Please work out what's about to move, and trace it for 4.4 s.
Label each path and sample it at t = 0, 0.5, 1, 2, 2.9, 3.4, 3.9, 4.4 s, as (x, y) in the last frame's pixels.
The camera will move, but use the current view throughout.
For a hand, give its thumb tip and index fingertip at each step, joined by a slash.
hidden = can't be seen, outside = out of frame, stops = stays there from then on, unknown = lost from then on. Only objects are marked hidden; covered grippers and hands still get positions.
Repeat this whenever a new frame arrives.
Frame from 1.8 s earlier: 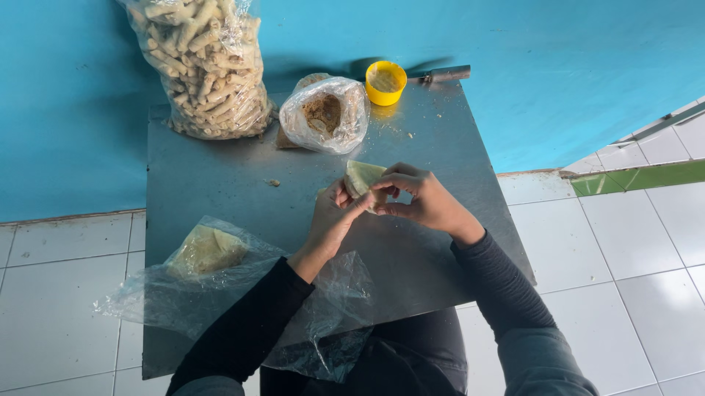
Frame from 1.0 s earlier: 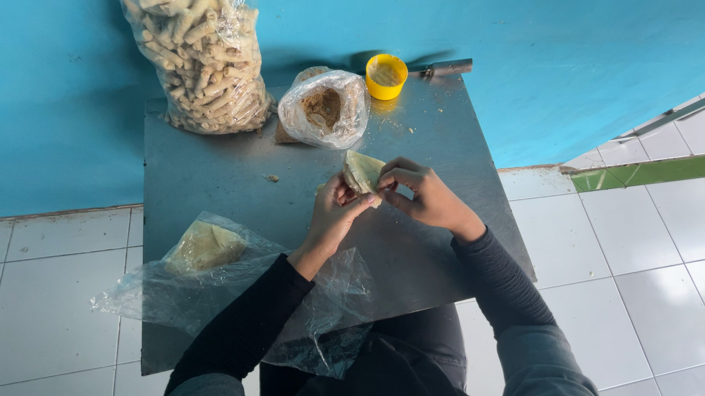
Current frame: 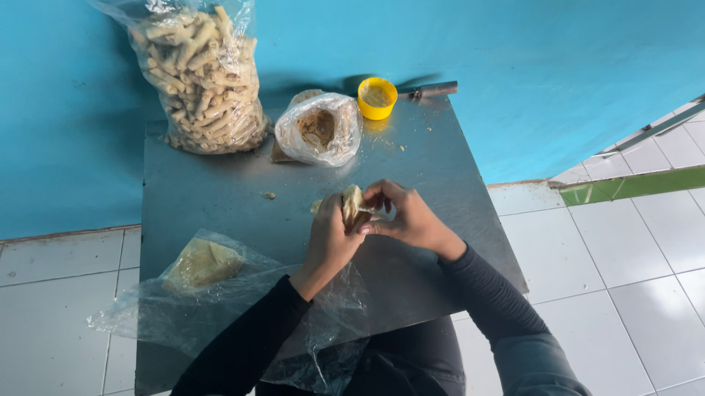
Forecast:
stack of pale pastry wrappers: (351, 206) (344, 211) (346, 216) (347, 198) (343, 207) stops
thin pastry wrapper: (365, 208) (413, 136) (380, 161) (382, 163) (382, 163) (382, 163) (382, 163) hidden
thin pastry wrapper: hidden hidden hidden hidden (346, 205) (354, 197) (406, 144) (381, 159)
left hand: (366, 217)/(352, 200) (350, 205)/(346, 199) (351, 212)/(344, 202) (351, 216)/(338, 192) (349, 213)/(344, 196) (344, 208)/(337, 198) stops
right hand: (365, 227)/(367, 200) (407, 135)/(408, 135) (392, 173)/(385, 166) (362, 221)/(358, 200) (357, 213)/(351, 207) (362, 197)/(357, 188) (407, 146)/(405, 143) (391, 170)/(386, 164)

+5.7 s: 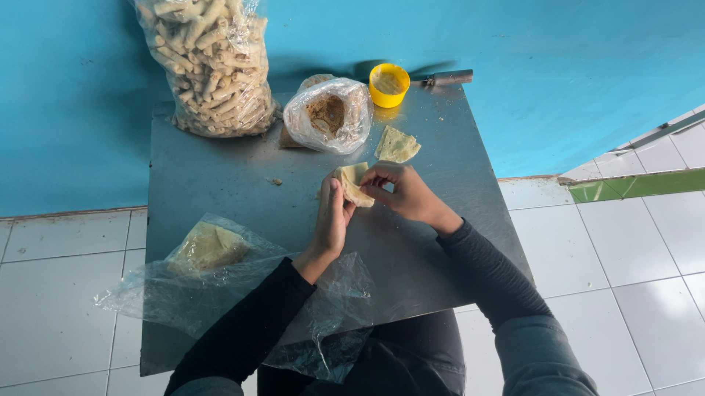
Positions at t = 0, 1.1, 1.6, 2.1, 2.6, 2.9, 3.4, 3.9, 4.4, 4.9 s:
thin pastry wrapper: hidden hidden hidden hidden hidden hidden (356, 180) (388, 164) (391, 138) (393, 139)
left hand: (338, 183)/(346, 170) (351, 185)/(344, 177) (351, 183)/(345, 175) (336, 176)/(345, 173) (360, 185)/(349, 170) (358, 183)/(348, 171) (356, 183)/(348, 171) (350, 181)/(346, 173) (344, 178)/(340, 171) (345, 176)/(341, 169)
right hand: (365, 190)/(363, 185) (404, 152)/(399, 148) (405, 155)/(402, 152) (361, 196)/(362, 185) (368, 190)/(362, 183) (368, 192)/(361, 185) (371, 181)/(363, 178) (401, 147)/(394, 147) (402, 152)/(400, 150) (396, 162)/(396, 151)

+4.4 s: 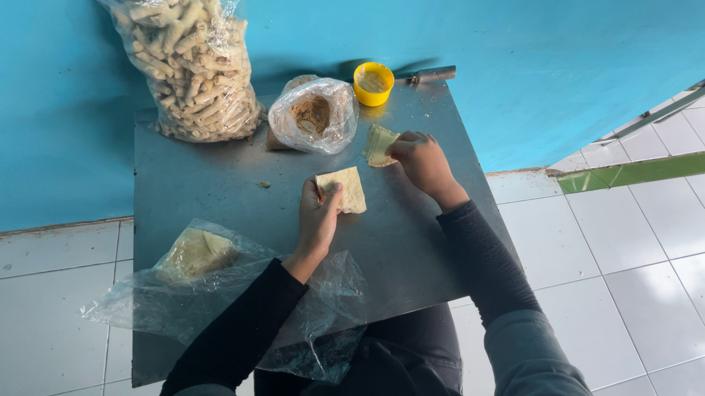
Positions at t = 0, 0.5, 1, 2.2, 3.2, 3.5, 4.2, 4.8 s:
stack of pale pastry wrappers: (342, 189) (342, 187) (345, 185) (254, 197) stops
thin pastry wrapper: hidden hidden hidden (333, 187) (357, 163) (359, 166) (361, 164) (351, 164)
left hand: (336, 185)/(332, 177) (337, 183)/(333, 176) (347, 185)/(339, 172) (329, 200)/(317, 184) (352, 172)/(351, 173) (358, 172)/(354, 165) (358, 172)/(359, 166) (330, 155)/(329, 153)
right hand: (393, 156)/(391, 154) (387, 166)/(387, 155) (358, 188)/(357, 181) (367, 180)/(367, 175) (360, 177)/(365, 166) (363, 174)/(363, 165) (364, 168)/(366, 159) (363, 166)/(362, 163)

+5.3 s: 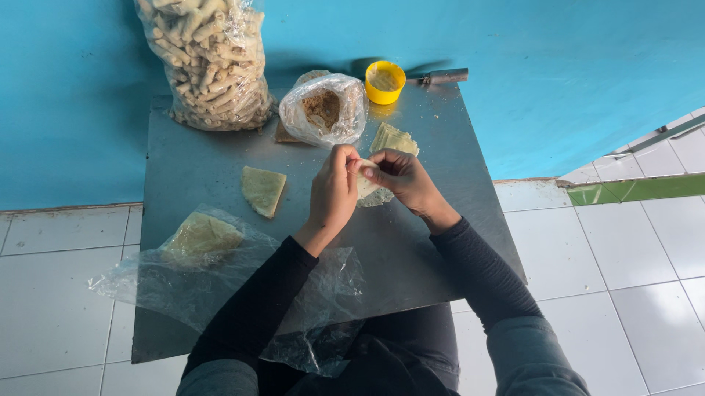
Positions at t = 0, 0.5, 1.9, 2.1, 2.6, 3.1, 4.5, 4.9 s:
thin pastry wrapper: (367, 178) (366, 175) (373, 196) (371, 197) (376, 193) (383, 194) (380, 198) (379, 198)
left hand: (358, 160)/(352, 156) (360, 171)/(351, 160) (363, 193)/(363, 190) (364, 193)/(363, 184) (362, 201)/(364, 189) (368, 205)/(368, 189) (366, 217)/(367, 208) (365, 219)/(366, 209)
right hand: (366, 170)/(362, 165) (372, 165)/(372, 165) (374, 187)/(372, 179) (370, 186)/(369, 176) (379, 110)/(384, 75) (376, 89)/(379, 80) (400, 187)/(369, 182) (391, 190)/(361, 181)

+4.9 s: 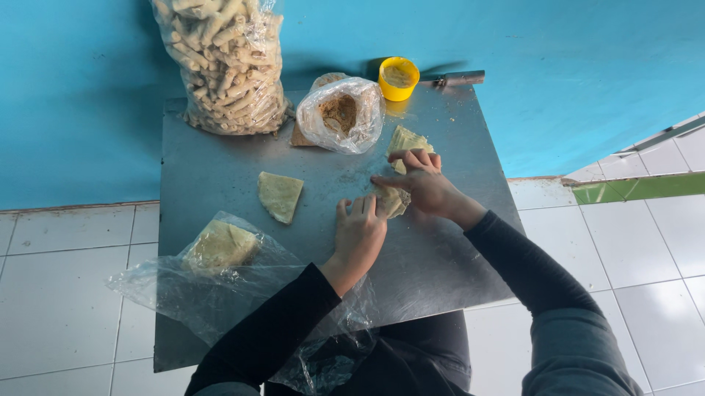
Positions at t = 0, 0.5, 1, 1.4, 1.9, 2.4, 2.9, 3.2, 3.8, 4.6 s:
clear plastic spoon: (334, 122) (334, 122) (334, 122) (334, 122) (336, 123) (347, 109) (371, 128) (393, 185) (389, 203) (359, 109)
left hand: (377, 220)/(379, 211) (376, 218)/(377, 200) (373, 218)/(375, 206) (374, 207)/(365, 195) (376, 204)/(361, 198) (386, 200)/(380, 197) (380, 199)/(371, 188) (377, 201)/(369, 189) (377, 200)/(366, 188) (378, 194)/(378, 189)
right hand: (404, 191)/(373, 182) (414, 182)/(383, 181) (410, 191)/(384, 180) (428, 185)/(405, 184) (348, 143)/(341, 135) (372, 96)/(363, 102) (425, 115)/(411, 120) (442, 171)/(429, 175) (429, 214)/(416, 208) (397, 107)/(385, 101)

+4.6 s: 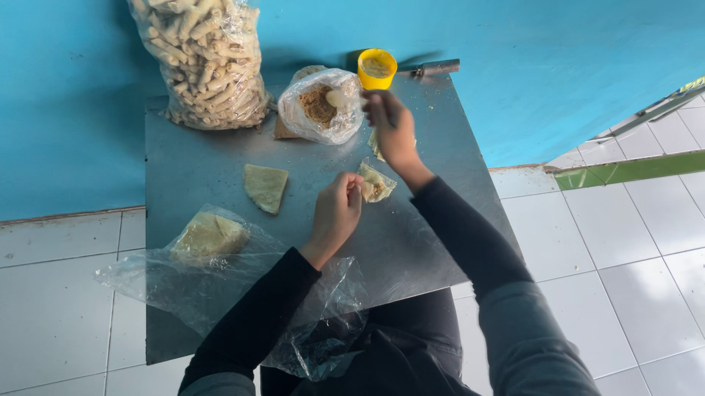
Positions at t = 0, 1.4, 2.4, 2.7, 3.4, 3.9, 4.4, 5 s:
clear plastic spoon: (336, 99) (314, 112) stops
left hand: (360, 184)/(359, 179) (368, 207)/(369, 197) (363, 183)/(358, 177) (365, 191)/(358, 185) (369, 191)/(360, 187) (366, 180)/(355, 177) (362, 182)/(358, 180) (362, 182)/(358, 183)
right hand: (374, 97)/(362, 92) (384, 195)/(380, 180) (366, 183)/(369, 172) (367, 190)/(367, 180) (374, 186)/(373, 179) (369, 177)/(375, 171) (373, 182)/(371, 175) (371, 184)/(370, 175)

